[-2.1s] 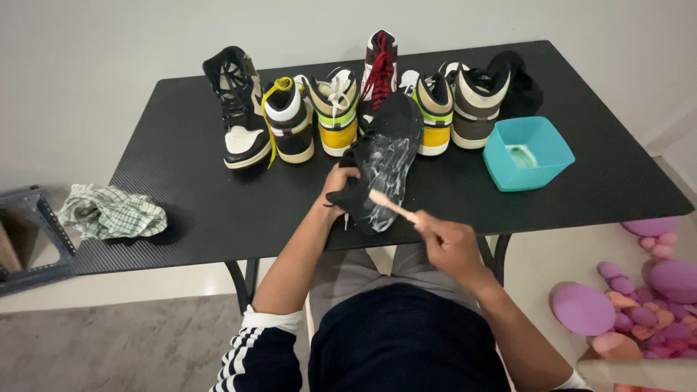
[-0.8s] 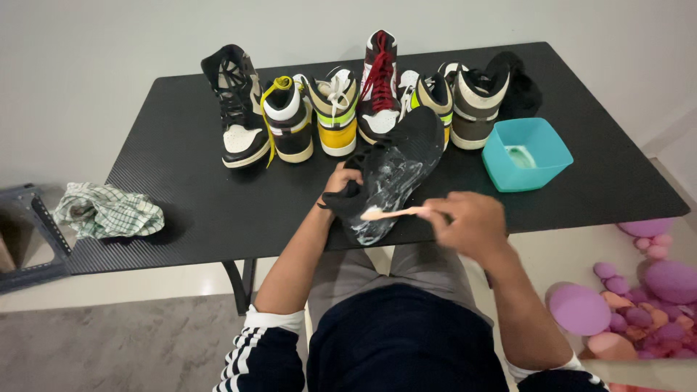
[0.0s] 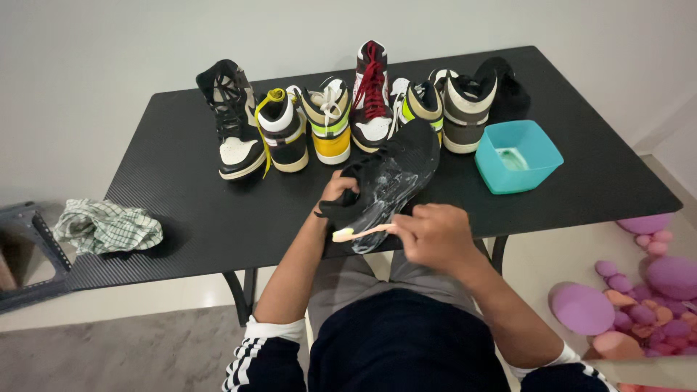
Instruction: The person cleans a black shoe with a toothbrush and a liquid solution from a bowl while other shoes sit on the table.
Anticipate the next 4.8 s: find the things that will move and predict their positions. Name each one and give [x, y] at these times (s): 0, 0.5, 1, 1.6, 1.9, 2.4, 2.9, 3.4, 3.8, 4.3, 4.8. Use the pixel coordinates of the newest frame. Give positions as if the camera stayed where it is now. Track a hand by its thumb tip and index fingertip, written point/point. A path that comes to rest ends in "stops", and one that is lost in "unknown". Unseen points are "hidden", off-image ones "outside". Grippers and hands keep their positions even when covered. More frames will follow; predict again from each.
black sneaker with soap foam: [386, 186] [385, 189] [385, 191] [380, 192] [379, 189] [378, 190] [376, 192] [375, 172] [368, 158] [366, 156] [369, 166]
peach toothbrush: [370, 231] [413, 205] [415, 202] [437, 190] [426, 200] [429, 201] [448, 178] [414, 203] [410, 170] [404, 167] [402, 166]
left hand: [380, 193]/[375, 189] [376, 195]/[371, 194] [374, 195]/[369, 194] [368, 196]/[362, 198] [360, 191]/[351, 194] [361, 196]/[349, 196] [364, 197]/[354, 198] [369, 190]/[358, 194] [363, 181]/[365, 168] [364, 190]/[365, 165] [360, 196]/[362, 172]
right hand: [395, 233]/[395, 232] [442, 207]/[444, 206] [444, 210]/[445, 206] [459, 209]/[461, 206] [444, 227]/[445, 223] [448, 227]/[446, 224] [461, 206]/[464, 205] [428, 230]/[428, 235] [420, 206]/[417, 187] [421, 200]/[412, 185] [418, 200]/[413, 169]

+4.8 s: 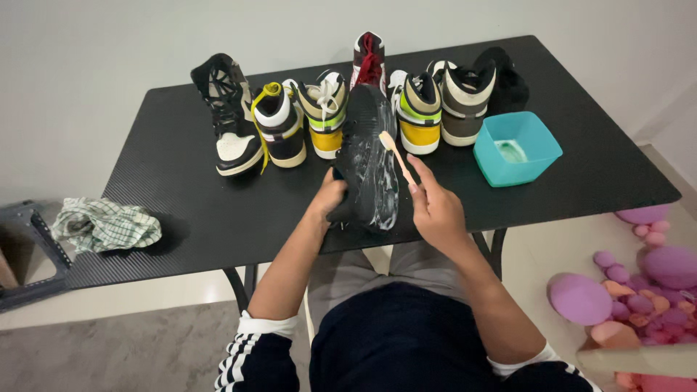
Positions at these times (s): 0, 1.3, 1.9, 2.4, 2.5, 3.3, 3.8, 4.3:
black sneaker with soap foam: [367, 161] [366, 159] [362, 159] [366, 166] [368, 166] [376, 176] [382, 178] [381, 180]
peach toothbrush: [400, 161] [404, 170] [390, 209] [394, 183] [397, 189] [400, 196] [397, 217] [424, 189]
left hand: [358, 191]/[360, 167] [354, 198]/[361, 167] [356, 196]/[361, 175] [358, 190]/[361, 178] [360, 188]/[363, 177] [377, 193]/[371, 193] [376, 195]/[367, 192] [372, 196]/[362, 192]
right hand: [416, 195]/[410, 164] [425, 209]/[411, 183] [421, 244]/[403, 228] [420, 215]/[409, 202] [424, 223]/[413, 211] [426, 226]/[413, 216] [430, 246]/[412, 233] [451, 225]/[434, 202]

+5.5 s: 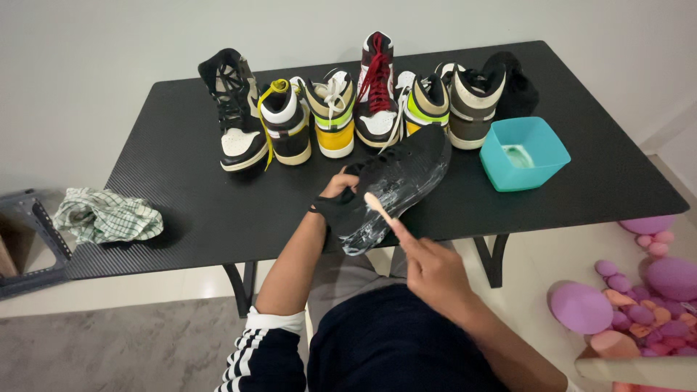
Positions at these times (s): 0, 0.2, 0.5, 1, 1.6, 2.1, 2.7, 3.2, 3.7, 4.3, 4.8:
peach toothbrush: [387, 217] [384, 222] [370, 228] [409, 203] [412, 205] [437, 194] [450, 182] [444, 192] [451, 195] [453, 191] [421, 213]
left hand: [375, 193]/[364, 200] [374, 191]/[360, 197] [380, 185]/[363, 192] [374, 192]/[356, 197] [375, 192]/[360, 199] [376, 197]/[364, 200] [371, 197]/[360, 200] [369, 194]/[356, 203] [367, 193]/[352, 197] [368, 193]/[356, 187] [367, 198]/[355, 191]
right hand: [414, 257]/[392, 231] [412, 262]/[391, 240] [402, 265]/[379, 243] [435, 245]/[419, 222] [438, 247]/[421, 223] [457, 236]/[445, 212] [470, 222]/[458, 197] [466, 227]/[454, 213] [468, 232]/[458, 212] [468, 228]/[459, 213] [446, 246]/[430, 229]

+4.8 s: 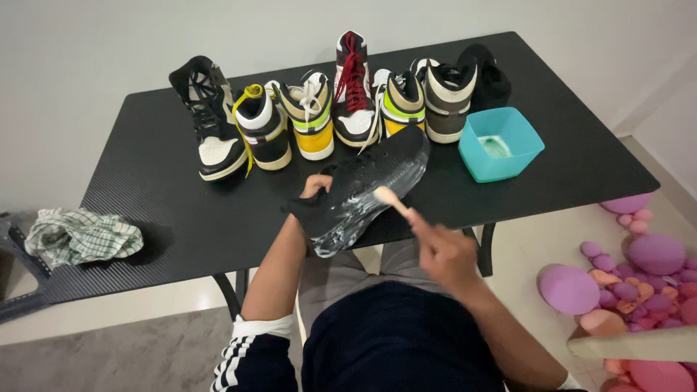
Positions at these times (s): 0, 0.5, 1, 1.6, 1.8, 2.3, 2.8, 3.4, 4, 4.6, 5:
peach toothbrush: [401, 208] [419, 195] [387, 213] [366, 225] [392, 194] [365, 194] [372, 191] [380, 195] [385, 188] [393, 184] [395, 195]
left hand: [349, 196]/[336, 191] [349, 189]/[334, 190] [348, 189]/[336, 192] [347, 187]/[337, 195] [355, 192]/[347, 193] stops
right hand: [428, 239]/[411, 223] [435, 229]/[425, 219] [409, 243]/[395, 227] [397, 262]/[378, 238] [414, 229]/[403, 216] [387, 230]/[374, 209] [396, 226]/[384, 206] [410, 228]/[395, 217] [406, 227]/[393, 204] [410, 224]/[401, 199] [418, 228]/[409, 212]

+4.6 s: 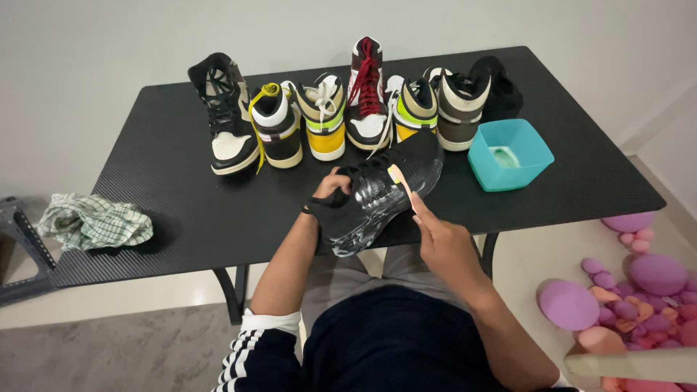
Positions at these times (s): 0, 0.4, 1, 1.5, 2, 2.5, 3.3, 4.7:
peach toothbrush: [407, 189] [409, 200] [408, 215] [411, 211] [406, 190] [384, 205] [397, 197] [407, 200]
right hand: [422, 230]/[414, 204] [430, 234]/[422, 218] [429, 246]/[418, 233] [425, 249]/[422, 236] [421, 225]/[416, 208] [403, 240]/[395, 230] [413, 233]/[406, 218] [424, 237]/[415, 230]

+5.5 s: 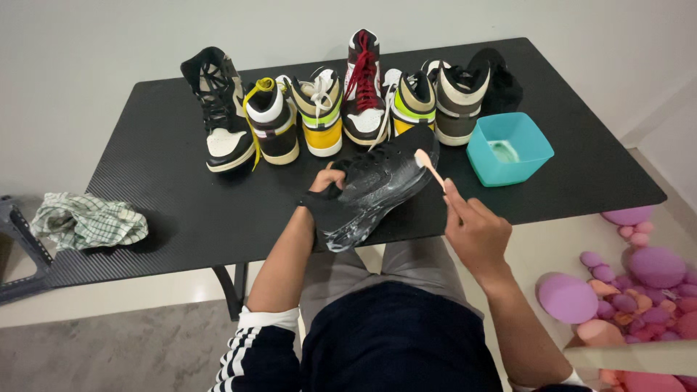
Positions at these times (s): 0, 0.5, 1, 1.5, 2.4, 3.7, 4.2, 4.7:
peach toothbrush: [436, 174] [406, 201] [415, 187] [414, 182] [407, 183] [390, 204] [389, 203] [387, 197]
right hand: [453, 205]/[449, 193] [420, 231]/[412, 217] [430, 219]/[426, 211] [431, 214]/[424, 200] [421, 219]/[414, 205] [409, 243]/[399, 228] [406, 240]/[398, 222] [404, 235]/[395, 219]

